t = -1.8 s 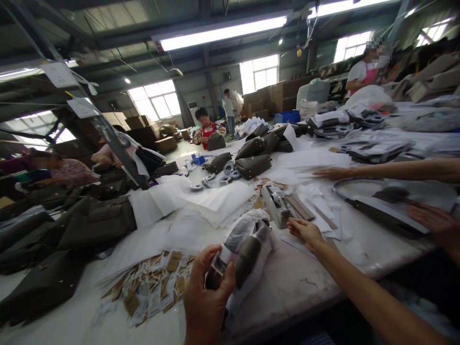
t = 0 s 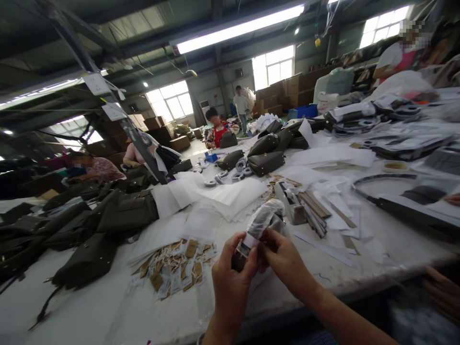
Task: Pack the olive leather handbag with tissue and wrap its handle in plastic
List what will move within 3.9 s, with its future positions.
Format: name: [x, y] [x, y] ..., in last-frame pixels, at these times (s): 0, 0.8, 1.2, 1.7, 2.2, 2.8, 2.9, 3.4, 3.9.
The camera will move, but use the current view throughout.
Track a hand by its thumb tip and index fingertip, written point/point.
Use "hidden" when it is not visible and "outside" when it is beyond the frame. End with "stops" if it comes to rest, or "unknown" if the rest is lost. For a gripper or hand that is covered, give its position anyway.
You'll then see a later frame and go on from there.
olive leather handbag with plastic-wrapped handle: [259, 241] [250, 255] [251, 254] [265, 251] [265, 271] stops
brown and white hang tag with string: hidden hidden hidden hidden [183, 218] [258, 246] [267, 245] [281, 256] [280, 256]
left hand: [253, 250]/[246, 236] [263, 265]/[255, 244] [200, 263]/[199, 252] [196, 232]/[193, 231] [188, 215]/[186, 213] [252, 225]/[251, 213] [255, 224]/[252, 213] [269, 228]/[270, 217] [273, 229]/[274, 220]
right hand: [255, 244]/[252, 240] [256, 238]/[251, 237] [277, 231]/[263, 237] [297, 252]/[292, 254] [303, 253]/[298, 249] [258, 248]/[258, 223] [270, 249]/[266, 235] [287, 262]/[283, 255] [307, 253]/[298, 249]

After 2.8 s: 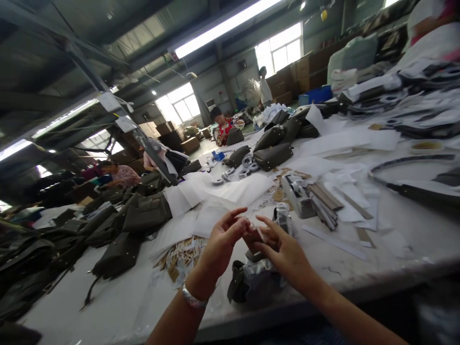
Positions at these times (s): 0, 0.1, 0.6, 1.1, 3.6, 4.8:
brown and white hang tag with string: [253, 240] [263, 239] [275, 249] [273, 249] hidden hidden
left hand: [245, 220]/[246, 209] [247, 219]/[247, 209] [260, 222]/[263, 212] [264, 223]/[267, 215] unknown
right hand: [254, 242]/[256, 218] [267, 242]/[264, 229] [283, 255]/[281, 248] [303, 246]/[292, 242] unknown

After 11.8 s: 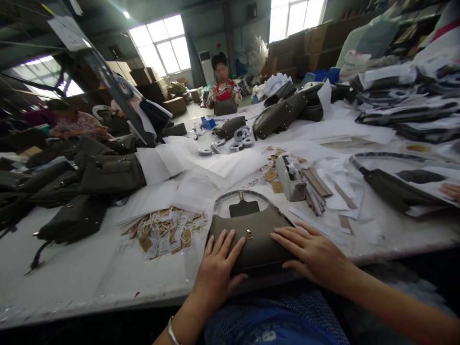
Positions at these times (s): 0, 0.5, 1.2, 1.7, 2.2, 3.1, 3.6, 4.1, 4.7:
white tissue sheet: hidden hidden hidden [234, 165] [237, 174] [241, 230] [243, 221] [242, 229] [247, 229]
left hand: [241, 273]/[244, 239] [245, 279]/[254, 255] [250, 278]/[254, 257] unknown
right hand: [286, 260]/[270, 235] [280, 265]/[262, 246] [248, 247]/[247, 245] [208, 175]/[211, 162] [242, 187]/[228, 181] [252, 265]/[234, 238] [253, 245]/[237, 239] [253, 262]/[239, 238] [255, 251]/[251, 246]

